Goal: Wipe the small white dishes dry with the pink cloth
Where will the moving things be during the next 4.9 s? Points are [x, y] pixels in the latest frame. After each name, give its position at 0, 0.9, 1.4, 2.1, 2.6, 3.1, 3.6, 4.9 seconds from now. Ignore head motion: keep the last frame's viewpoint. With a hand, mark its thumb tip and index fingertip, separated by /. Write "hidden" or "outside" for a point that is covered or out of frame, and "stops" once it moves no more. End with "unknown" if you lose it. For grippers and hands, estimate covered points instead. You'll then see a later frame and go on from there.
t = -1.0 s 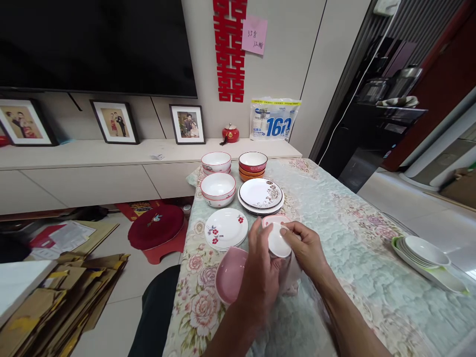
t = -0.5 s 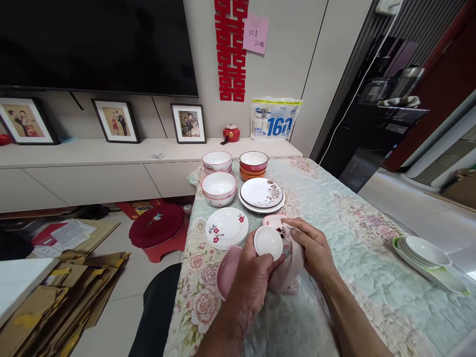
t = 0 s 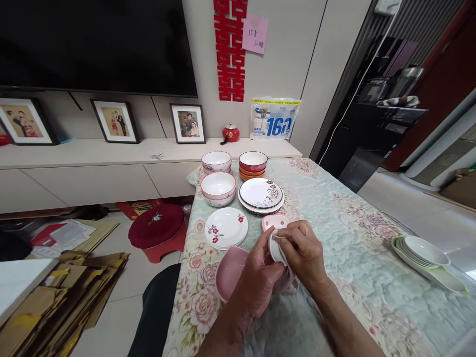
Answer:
small white dish: [277, 247] [275, 242] [278, 247] [279, 247] [269, 241] [273, 243] [276, 245] [273, 242]
left hand: [290, 267]/[281, 226] [291, 253]/[279, 230] [289, 249]/[286, 236] [294, 255]/[286, 234] [283, 247]/[272, 227] [288, 246]/[283, 233] [292, 257]/[274, 227] [286, 248]/[279, 230]
right hand: [282, 234]/[276, 236] [276, 244]/[274, 248] [280, 238]/[276, 244] [281, 237]/[280, 242] [274, 243]/[267, 245] [277, 248]/[275, 251] [275, 247]/[273, 252] [277, 253]/[275, 257]

